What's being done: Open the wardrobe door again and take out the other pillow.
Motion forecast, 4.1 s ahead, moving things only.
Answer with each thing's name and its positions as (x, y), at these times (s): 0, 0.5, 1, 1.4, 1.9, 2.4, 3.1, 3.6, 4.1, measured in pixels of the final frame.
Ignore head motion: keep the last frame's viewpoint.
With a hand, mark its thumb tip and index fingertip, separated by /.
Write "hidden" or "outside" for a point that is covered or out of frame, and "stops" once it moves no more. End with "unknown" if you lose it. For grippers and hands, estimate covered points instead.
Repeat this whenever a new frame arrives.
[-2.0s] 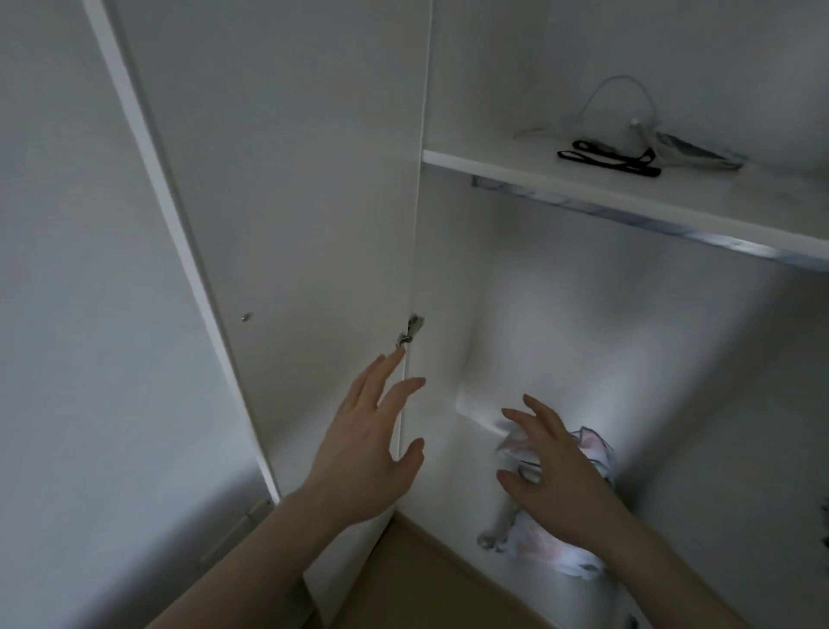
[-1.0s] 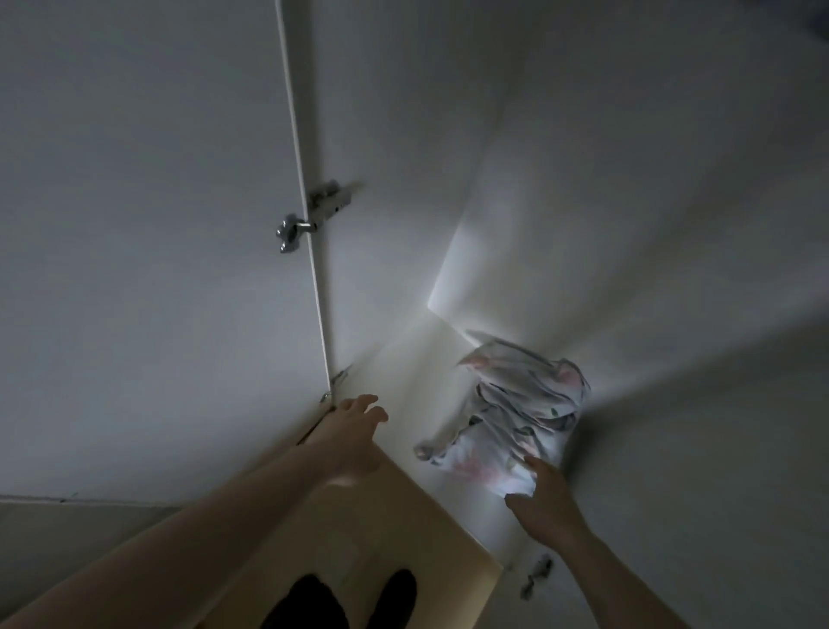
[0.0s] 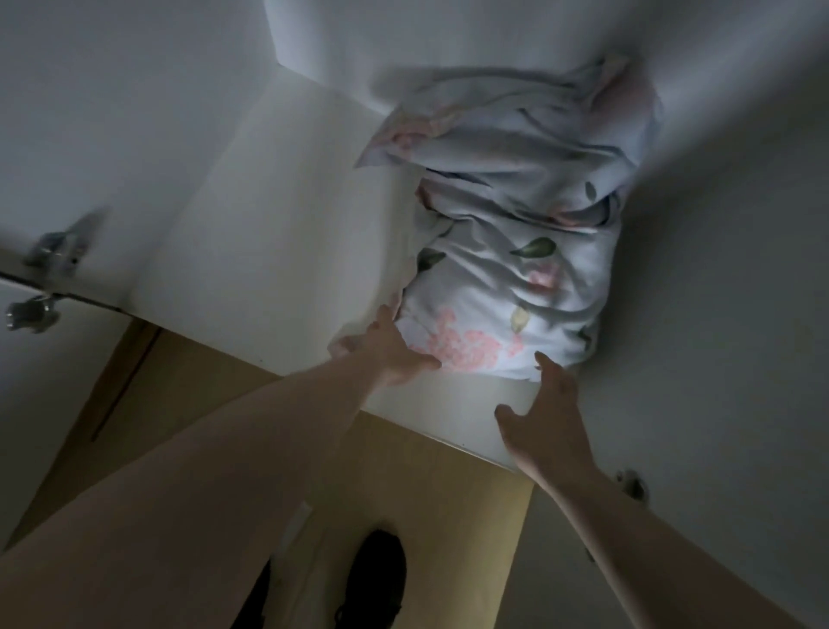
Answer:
floral pillow: (512, 227) (520, 261) (450, 436) outside hidden hidden hidden hidden hidden
left hand: (442, 364)/(387, 299) (490, 354)/(474, 359) (404, 390)/(388, 412) unknown
right hand: (505, 405)/(539, 351) (549, 446)/(602, 388) outside/(642, 497) unknown

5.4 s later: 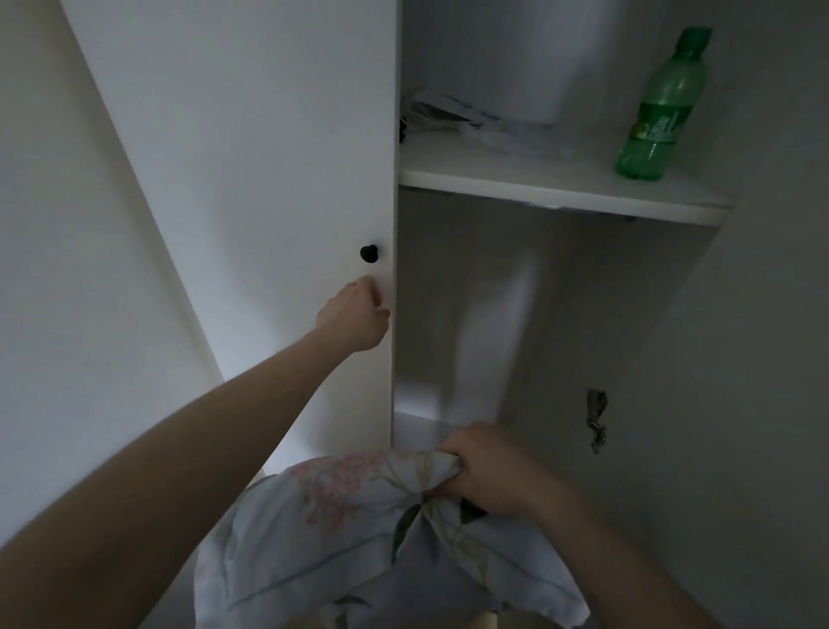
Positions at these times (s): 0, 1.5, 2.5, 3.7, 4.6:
floral pillow: (382, 551) outside outside (183, 614) (222, 560)
white wardrobe door with black knob: (732, 441) (732, 441) outside (529, 259) (477, 233)
left hand: (383, 309)/(372, 304) outside outside (142, 497)/(86, 513) (171, 509)/(123, 517)
right hand: (418, 487)/(439, 474) outside/(405, 558) unknown

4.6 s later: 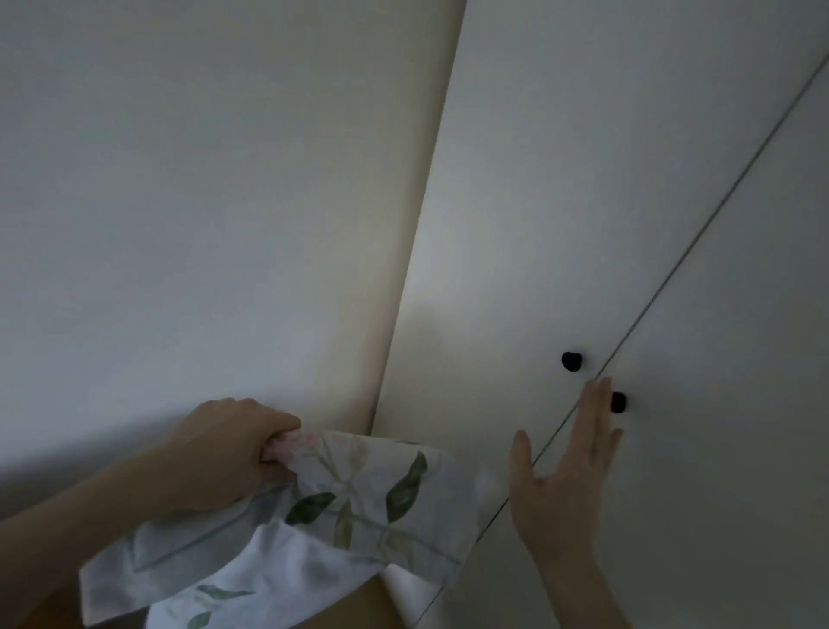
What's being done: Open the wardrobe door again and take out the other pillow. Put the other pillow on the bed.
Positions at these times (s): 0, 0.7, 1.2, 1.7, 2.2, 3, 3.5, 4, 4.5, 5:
floral pillow: (298, 538) outside hidden hidden hidden hidden hidden hidden hidden hidden
left hand: (296, 468)/(272, 447) outside unknown
right hand: (521, 433)/(587, 383) outside unknown

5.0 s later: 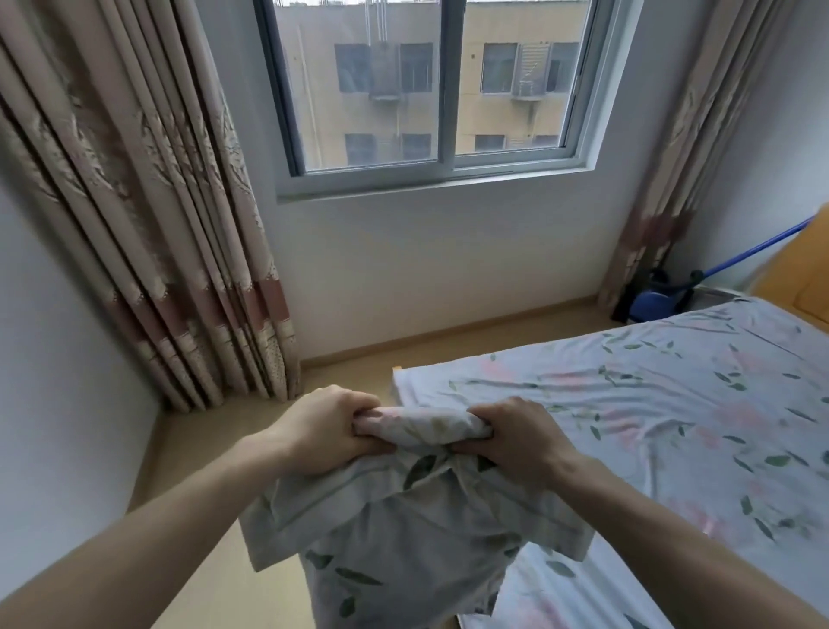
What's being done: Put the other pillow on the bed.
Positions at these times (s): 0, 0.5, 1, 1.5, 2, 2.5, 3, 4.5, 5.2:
floral pillow: (414, 525) (362, 344) (381, 278) (403, 229) (404, 211) (444, 206) (513, 195) (694, 197) (777, 212)
left hand: (390, 446)/(358, 430) (353, 297)/(338, 287) (380, 244)/(369, 235) (400, 204)/(390, 198) (411, 191)/(406, 183) (455, 188)/(455, 181) (525, 181)/(525, 172) (701, 177)/(713, 182) (791, 197)/(792, 203)
right hand: (451, 444)/(484, 439) (392, 300)/(422, 302) (410, 251)/(430, 252) (422, 212)/(438, 212) (429, 199)/(441, 202) (465, 189)/(479, 200) (536, 185)/(544, 189) (720, 190)/(723, 185) (818, 210)/(818, 203)

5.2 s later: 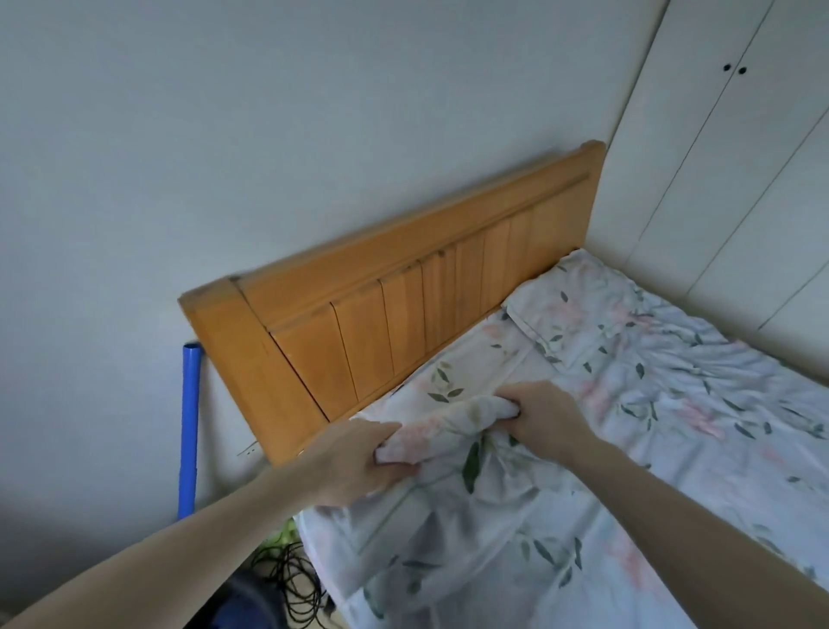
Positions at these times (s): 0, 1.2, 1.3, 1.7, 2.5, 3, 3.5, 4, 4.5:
floral pillow: (434, 499) (450, 451) (450, 451) (437, 466) (440, 462) (445, 462) (440, 454) (451, 399) (451, 408)
left hand: (417, 463)/(402, 455) (403, 457)/(393, 455) (377, 478)/(361, 466) (377, 485)/(349, 497) (382, 467)/(384, 469) (398, 440)/(390, 426) (388, 454)/(386, 435) (401, 402)/(390, 388) (432, 479)/(441, 448)
right hand: (491, 426)/(493, 423) (498, 474)/(506, 457) (485, 474)/(501, 460) (458, 471)/(495, 488) (459, 486)/(481, 492) (469, 490)/(491, 496) (476, 464)/(494, 457) (491, 409)/(512, 401) (466, 450)/(471, 430)

